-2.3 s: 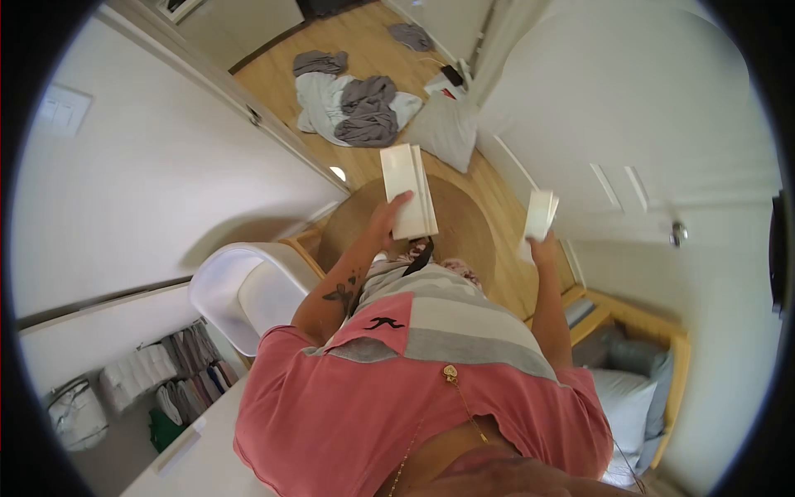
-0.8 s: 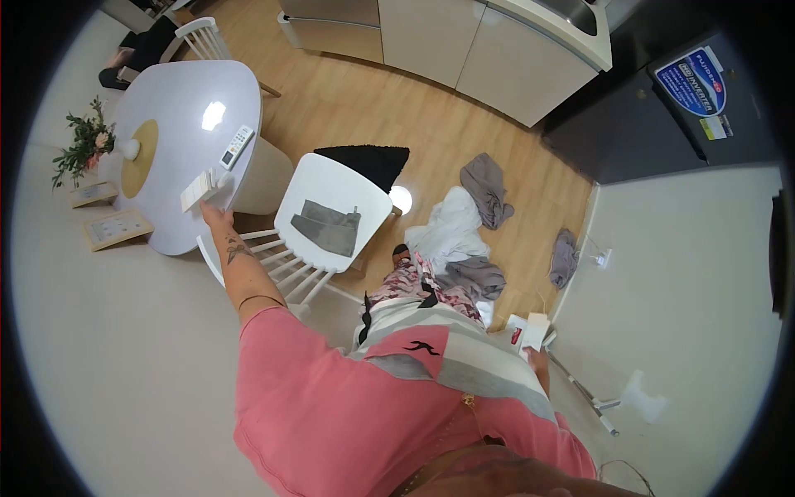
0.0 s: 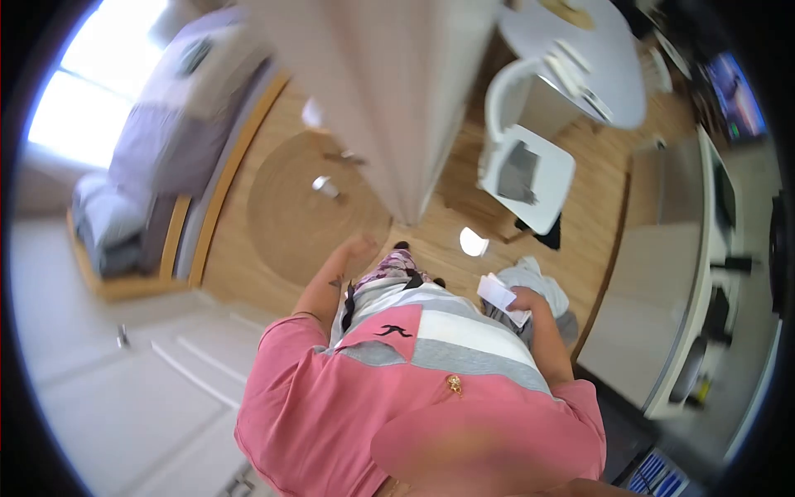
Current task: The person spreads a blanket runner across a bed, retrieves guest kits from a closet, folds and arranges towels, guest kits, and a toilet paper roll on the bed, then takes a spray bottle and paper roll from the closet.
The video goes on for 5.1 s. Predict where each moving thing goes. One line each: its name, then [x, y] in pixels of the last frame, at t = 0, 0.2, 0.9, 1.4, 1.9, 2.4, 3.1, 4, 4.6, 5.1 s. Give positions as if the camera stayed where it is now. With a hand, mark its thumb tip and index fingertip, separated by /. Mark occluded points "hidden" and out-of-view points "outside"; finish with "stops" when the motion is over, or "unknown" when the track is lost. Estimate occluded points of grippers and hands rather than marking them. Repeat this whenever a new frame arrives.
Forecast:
pair of white guest kit boxes: [501, 297] [389, 259] [144, 159] [134, 85] [167, 32] outside outside outside [185, 6] [185, 6]
left hand: [377, 246]/[377, 241] [303, 249]/[302, 246] [192, 179]/[194, 175] [163, 98]/[170, 99] [178, 51]/[186, 50] [214, 41]/[218, 46] [217, 30]/[221, 35] [253, 9]/[248, 15] [249, 12]/[259, 9] [192, 37]/[187, 40]
right hand: [506, 309]/[504, 294] [422, 274]/[414, 253] [181, 158]/[187, 148] [162, 97]/[170, 92] [181, 41]/[190, 34] [251, 0]/outside outside outside [185, 34]/[182, 37] [169, 45]/[166, 48]

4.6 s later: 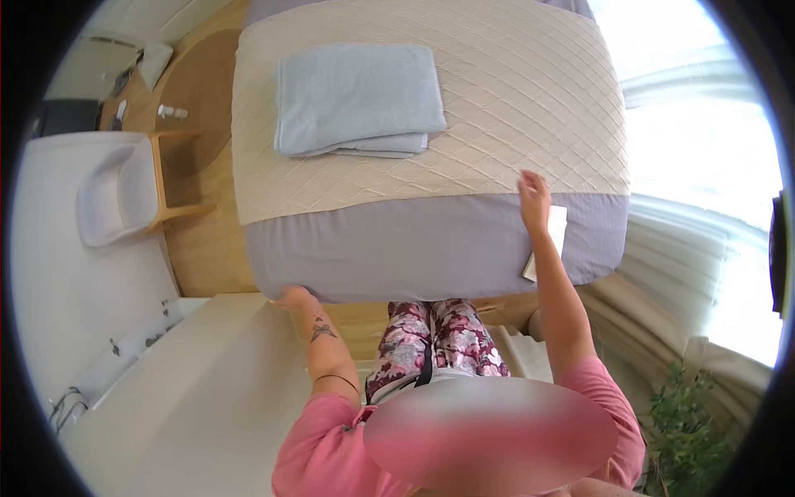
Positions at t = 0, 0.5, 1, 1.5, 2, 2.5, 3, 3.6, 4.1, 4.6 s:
light blue towel: [359, 96] [347, 80] [366, 258] [397, 216] [391, 221] [389, 193] [388, 191] [392, 166] [388, 161] [386, 169]
left hand: [279, 280]/[274, 292] [260, 129]/[262, 108] [158, 239]/[147, 204] [342, 265]/[317, 249] [308, 220]/[307, 205] [331, 244]/[320, 234] [334, 267]/[328, 257] [327, 178]/[312, 157] [320, 188]/[306, 174] [359, 226]/[358, 221]
right hand: [519, 184]/[526, 170] [439, 71]/[433, 53] [558, 152]/[538, 112] [465, 226]/[475, 212] [470, 200]/[475, 197] [437, 208]/[428, 187] [454, 225]/[450, 212] [467, 165]/[476, 142] [445, 203]/[450, 189] [361, 239]/[373, 197]

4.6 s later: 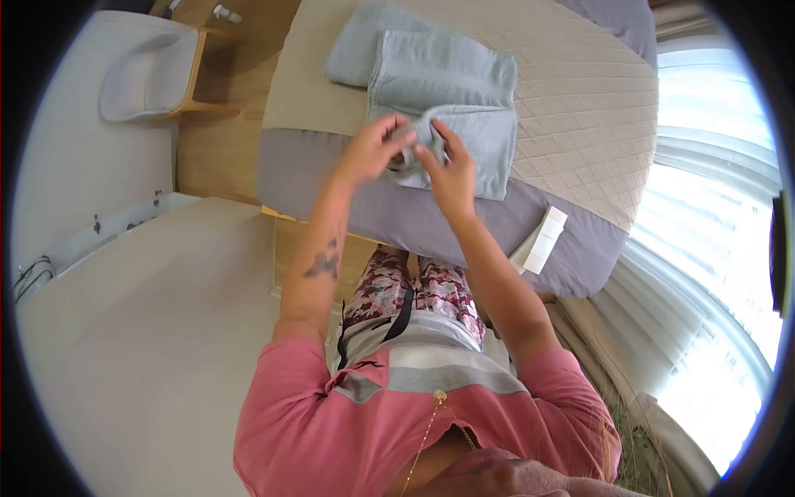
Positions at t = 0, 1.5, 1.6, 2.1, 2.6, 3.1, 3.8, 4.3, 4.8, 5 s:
light blue towel: [443, 114] [382, 346] [403, 248] [391, 165] [389, 135] [367, 142] [391, 158] [573, 389] outside [471, 222]
left hand: [417, 141]/[414, 140] [145, 342]/[147, 335] [197, 315]/[199, 311] [243, 163]/[248, 162] [278, 106]/[274, 108] [295, 203]/[290, 213] [352, 204]/[372, 196] [306, 23]/outside [242, 440]/[245, 387] [354, 316]/[370, 299]
right hand: [416, 151]/[436, 124] [695, 350]/[694, 342] [639, 323]/[639, 312] [569, 151]/[568, 145] [549, 88]/[550, 82] [326, 108]/[326, 86] [382, 195]/[389, 153] [729, 295]/[724, 224] [674, 426]/[659, 417] [524, 349]/[515, 331]

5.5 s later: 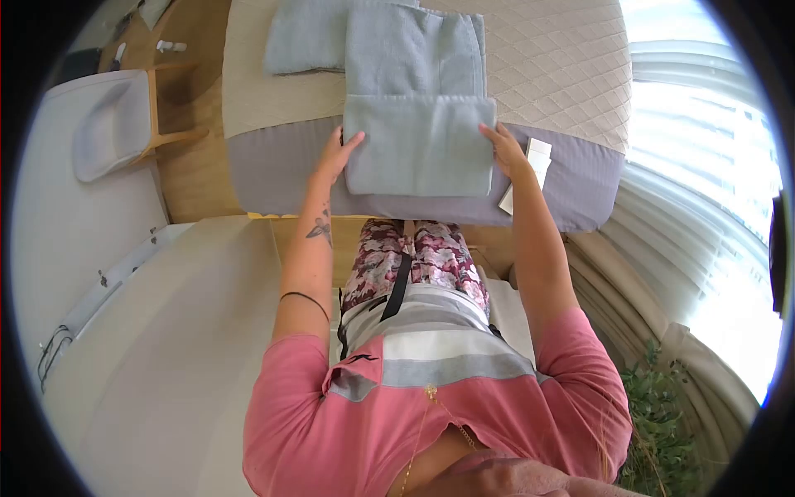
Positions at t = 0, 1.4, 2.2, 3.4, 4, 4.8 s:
light blue towel: [416, 112] [422, 139] outside outside stops
light blue towel: [308, 35] [308, 35] [308, 35] [354, 114] [339, 176] [347, 226]
left hand: [365, 139]/[351, 131] [367, 123]/[352, 122] outside [292, 129]/[277, 129] [370, 197]/[363, 184] [313, 168]/[332, 153]
right hand: [480, 133]/[486, 126] [475, 126]/[489, 118] outside [430, 120]/[442, 100] [390, 140]/[365, 119] [410, 265]/[378, 234]

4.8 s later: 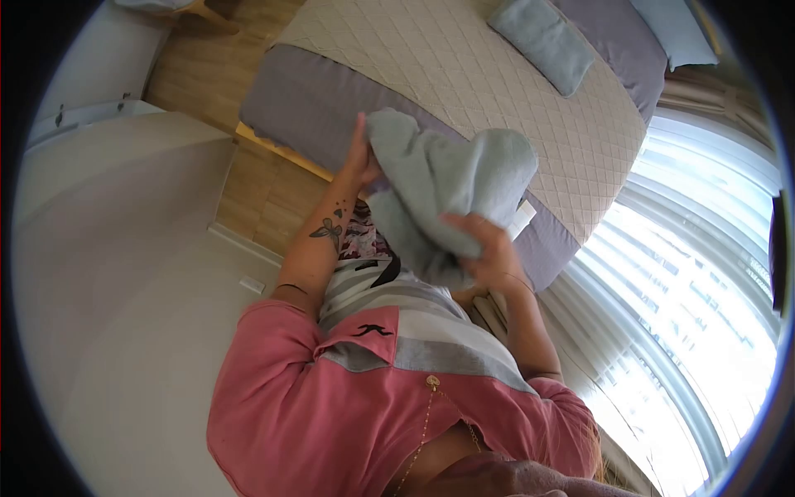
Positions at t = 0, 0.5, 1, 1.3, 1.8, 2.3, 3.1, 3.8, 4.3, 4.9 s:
light blue towel: [450, 193] [438, 199] [440, 219] [510, 245] [582, 344] outside [575, 285] [419, 110] [421, 91] [405, 82]
left hand: [385, 124]/[400, 122] [437, 177]/[455, 151] [454, 222]/[450, 197] [437, 198]/[452, 179] unknown
right hand: [461, 249]/[450, 212] [472, 171]/[470, 142] [473, 206]/[474, 190] [556, 304]/[571, 296] [702, 378]/[715, 366] [663, 420]/[666, 412] [685, 336]/[685, 325] [555, 161]/[545, 159] [552, 112]/[548, 110] [420, 35]/[427, 23]

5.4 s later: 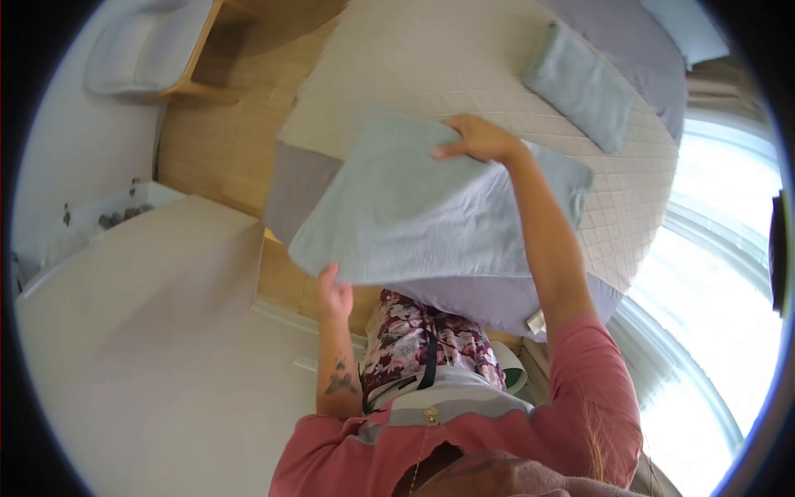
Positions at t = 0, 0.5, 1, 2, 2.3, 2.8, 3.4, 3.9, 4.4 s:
light blue towel: [429, 203] [620, 333] [629, 467] [504, 218] [504, 219] [522, 163] [566, 141] [593, 96] [615, 122]
left hand: [330, 270]/[328, 254] [638, 435]/[630, 276] outside [437, 296]/[428, 259] [424, 297]/[435, 263] [482, 129]/[466, 120] [537, 95]/[519, 86] [572, 38]/[551, 16] [622, 110]/[624, 82]
right hand: [441, 159]/[442, 142] [693, 335]/[696, 291] [669, 452]/[673, 439] [510, 308]/[540, 286] [522, 313]/[536, 285] [584, 184]/[574, 175] [627, 171]/[617, 171] [642, 112]/[663, 111] [656, 184]/[663, 174]

